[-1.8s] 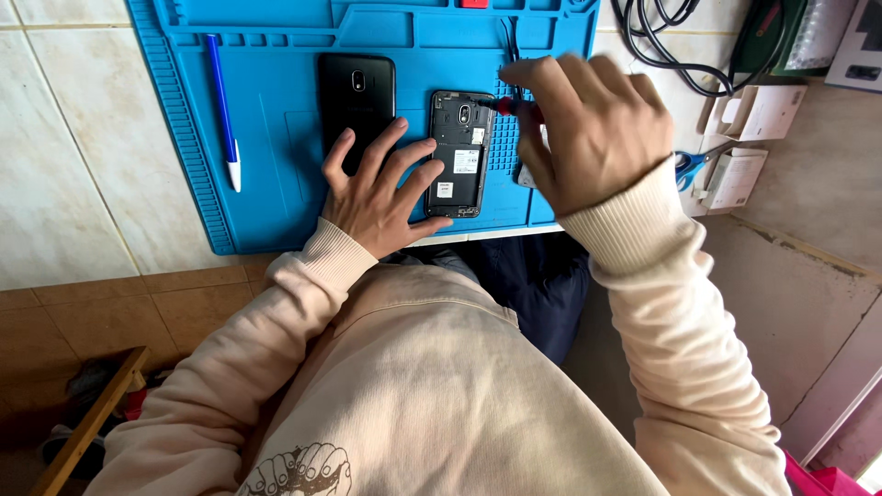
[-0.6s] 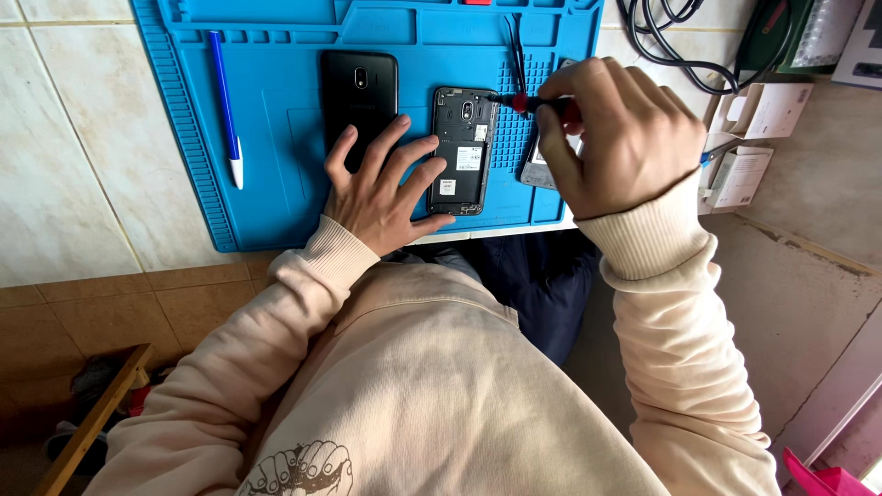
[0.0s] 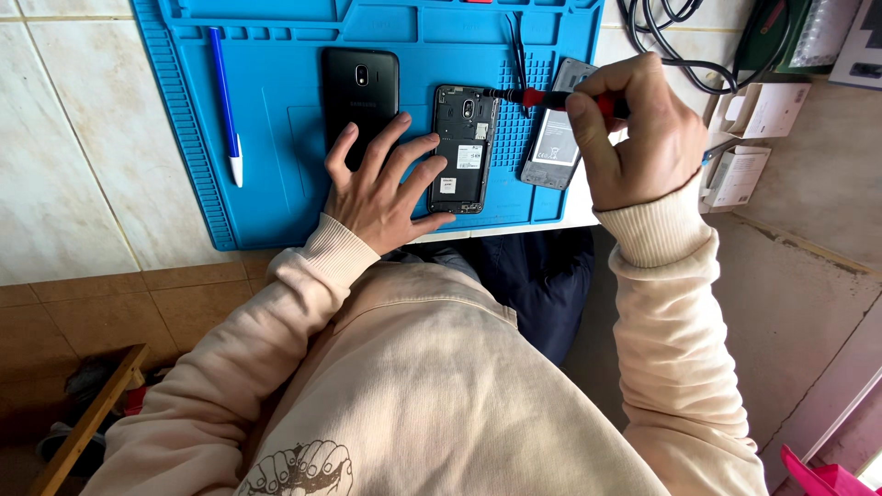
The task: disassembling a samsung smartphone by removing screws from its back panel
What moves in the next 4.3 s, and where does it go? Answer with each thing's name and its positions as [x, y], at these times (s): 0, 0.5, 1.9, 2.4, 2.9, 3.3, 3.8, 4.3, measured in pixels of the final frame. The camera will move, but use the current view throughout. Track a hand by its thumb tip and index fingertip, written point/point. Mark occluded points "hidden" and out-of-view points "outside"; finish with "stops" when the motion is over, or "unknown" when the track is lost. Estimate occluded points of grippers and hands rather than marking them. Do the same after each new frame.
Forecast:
red and black precision screwdriver: [547, 99] [542, 102] [527, 97] [528, 101] [527, 105] [529, 106] [534, 103] [535, 102]
right hand: [580, 93]/[597, 97] [569, 98]/[586, 99] [517, 101]/[551, 76] [546, 115]/[554, 75] [507, 122]/[551, 83] [546, 112]/[555, 92] [526, 115]/[562, 97] [557, 121]/[577, 92]

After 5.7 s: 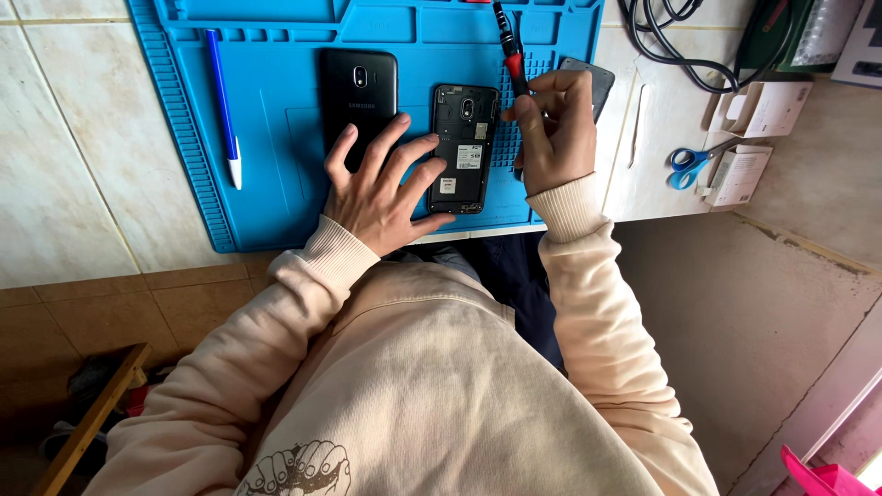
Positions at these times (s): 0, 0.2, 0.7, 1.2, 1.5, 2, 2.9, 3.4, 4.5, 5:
red and black precision screwdriver: [517, 72] [518, 77] [522, 83] [521, 80] [518, 76] [523, 79] [510, 139] [514, 145] [520, 135] [479, 139]
left hand: [461, 211]/[436, 167] [460, 210]/[436, 167] [460, 210]/[436, 166] [459, 210]/[435, 166] [459, 211]/[436, 166] [460, 210]/[435, 167] [450, 73]/[439, 46] [467, 74]/[448, 78] [461, 97]/[449, 87] [485, 155]/[469, 164]
right hand: [523, 98]/[539, 95] [524, 99]/[539, 98] [528, 106]/[543, 105] [533, 103]/[541, 102] [543, 96]/[541, 97] [521, 104]/[544, 97] [517, 157]/[530, 153] [521, 162]/[534, 159] [539, 156]/[536, 151] [501, 167]/[494, 154]

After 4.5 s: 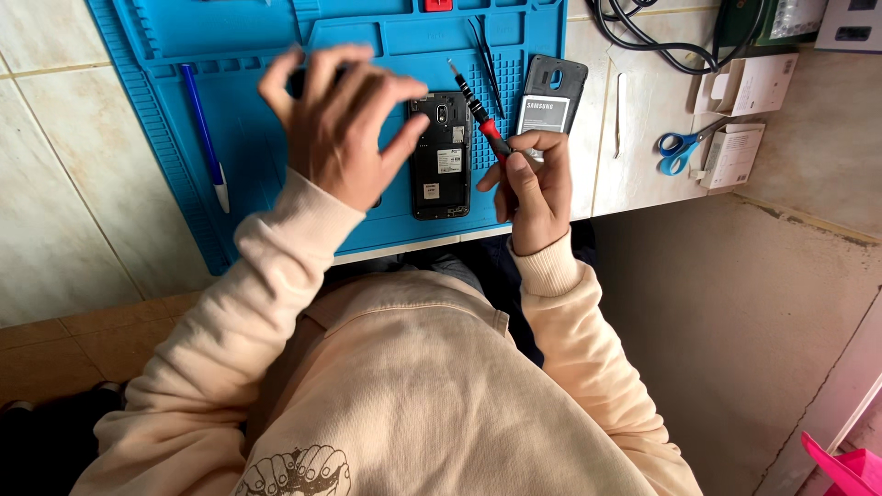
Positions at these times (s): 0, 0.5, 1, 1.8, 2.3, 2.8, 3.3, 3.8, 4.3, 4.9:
red and black precision screwdriver: [493, 136] [454, 145] [413, 131] [402, 118] [401, 125] [397, 124] stops
black tweezers: [489, 69] [489, 69] [489, 69] [476, 83] [475, 75] [470, 68] [468, 70] [485, 64] [474, 50] [492, 81]
left hand: [429, 105]/[415, 97] [458, 160]/[444, 170] [429, 156]/[422, 159] [407, 144]/[384, 128] [403, 153]/[382, 139] [398, 151]/[380, 136] [396, 152]/[377, 137] [392, 153]/[373, 140] [389, 154]/[369, 141] [393, 155]/[377, 142]
right hand: [514, 155]/[512, 151] [479, 170]/[473, 158] [486, 108]/[498, 105] [472, 95]/[486, 98] [478, 91]/[489, 88] [474, 84]/[485, 79] [473, 83]/[483, 78] [482, 76]/[494, 77] [483, 67]/[494, 69] [493, 96]/[512, 102]

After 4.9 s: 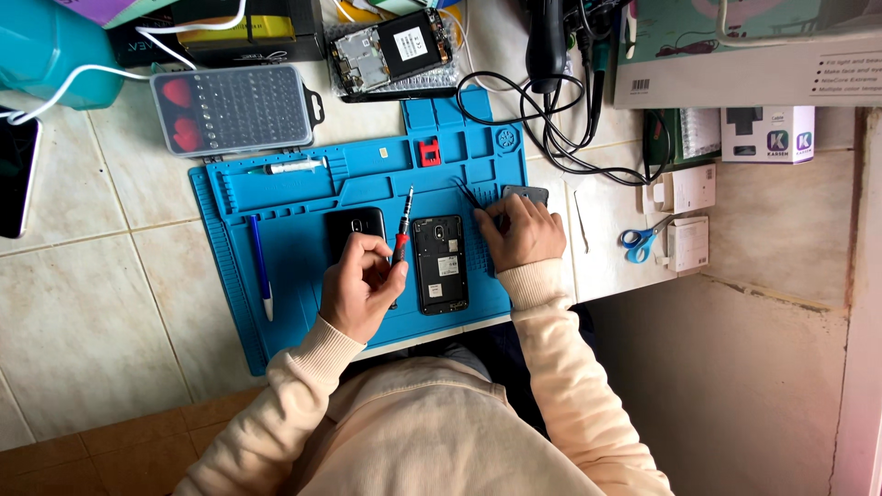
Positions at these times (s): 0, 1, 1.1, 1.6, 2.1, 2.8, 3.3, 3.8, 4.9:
red and black precision screwdriver: [400, 245] [520, 251] [526, 257] [515, 263] [493, 252] [467, 252] [457, 254] [453, 252] [463, 254]
left hand: [402, 266]/[388, 256] [445, 328]/[452, 319] [439, 328]/[444, 326] [435, 305]/[432, 315] stops
right hand: [478, 214]/[494, 217] [510, 287]/[537, 286] [530, 286]/[562, 283] [537, 273]/[569, 283] [516, 260]/[548, 273] [475, 261]/[496, 260] [462, 261]/[470, 256] [457, 248]/[461, 244] [477, 257]/[471, 249]

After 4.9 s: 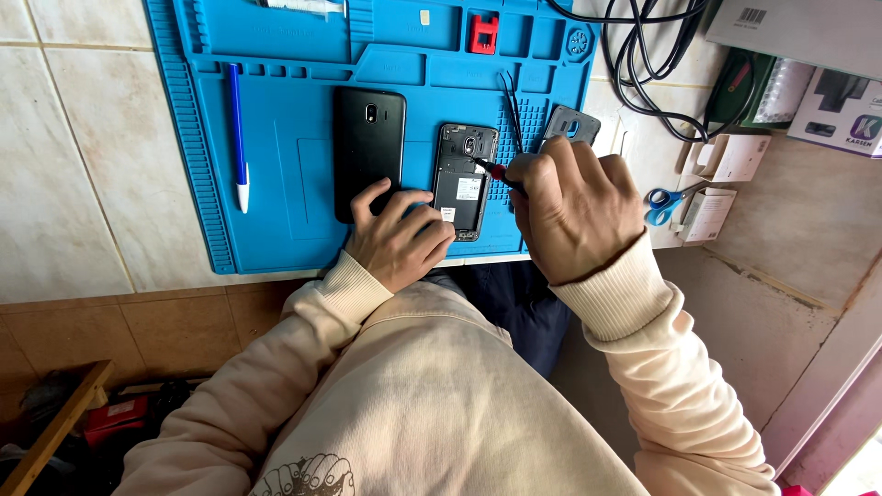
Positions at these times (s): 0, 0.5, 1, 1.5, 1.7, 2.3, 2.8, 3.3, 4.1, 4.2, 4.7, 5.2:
red and black precision screwdriver: [509, 179] [516, 166] [515, 171] [513, 172] [512, 175] [519, 175] [520, 172] [518, 172] [520, 171] [517, 172] [530, 172] [525, 173]
right hand: [521, 186]/[523, 175] [527, 163]/[542, 159] [526, 180]/[533, 169] [516, 188]/[529, 164] [518, 183]/[524, 166] [527, 183]/[540, 163] [520, 189]/[541, 164] [527, 193]/[541, 164] [533, 184]/[547, 167] [530, 195]/[544, 166] [544, 177]/[556, 180] [540, 175]/[553, 180]

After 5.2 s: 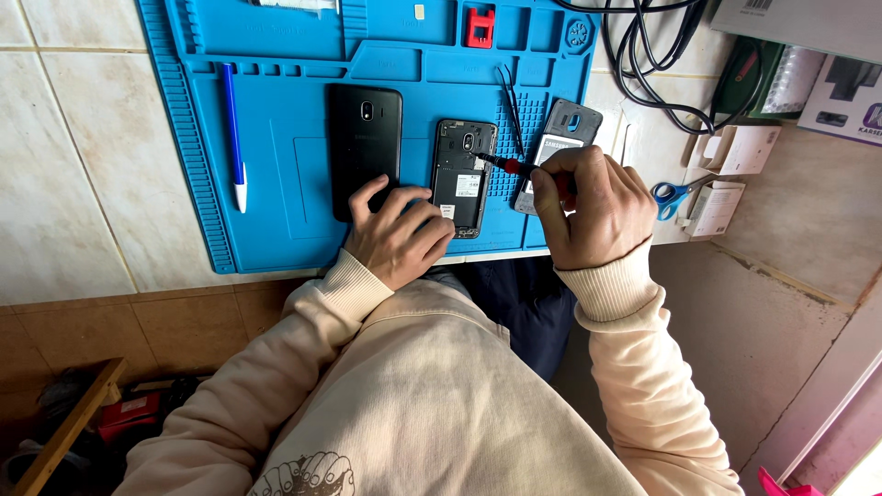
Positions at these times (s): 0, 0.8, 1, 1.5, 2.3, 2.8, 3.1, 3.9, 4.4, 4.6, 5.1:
red and black precision screwdriver: [524, 169] [522, 169] [515, 170] [510, 169] [514, 168] [516, 165] [518, 168] [471, 198] [451, 200] [434, 178] [421, 110]
left hand: [445, 221]/[441, 232] [445, 221]/[440, 233] [445, 221]/[440, 233] [445, 222]/[440, 232] [446, 222]/[440, 232] [446, 222]/[439, 232] [447, 222]/[440, 232] [460, 243]/[463, 205] [441, 229]/[440, 191] [450, 233]/[445, 200] [444, 217]/[446, 215]
right hand: [539, 171]/[552, 176] [540, 171]/[555, 175] [528, 177]/[539, 174] [508, 187]/[523, 163] [522, 178]/[527, 160] [513, 183]/[527, 159] [524, 175]/[534, 166] [461, 230]/[482, 235] [446, 234]/[445, 226] [430, 231]/[434, 224] [436, 127]/[460, 105]

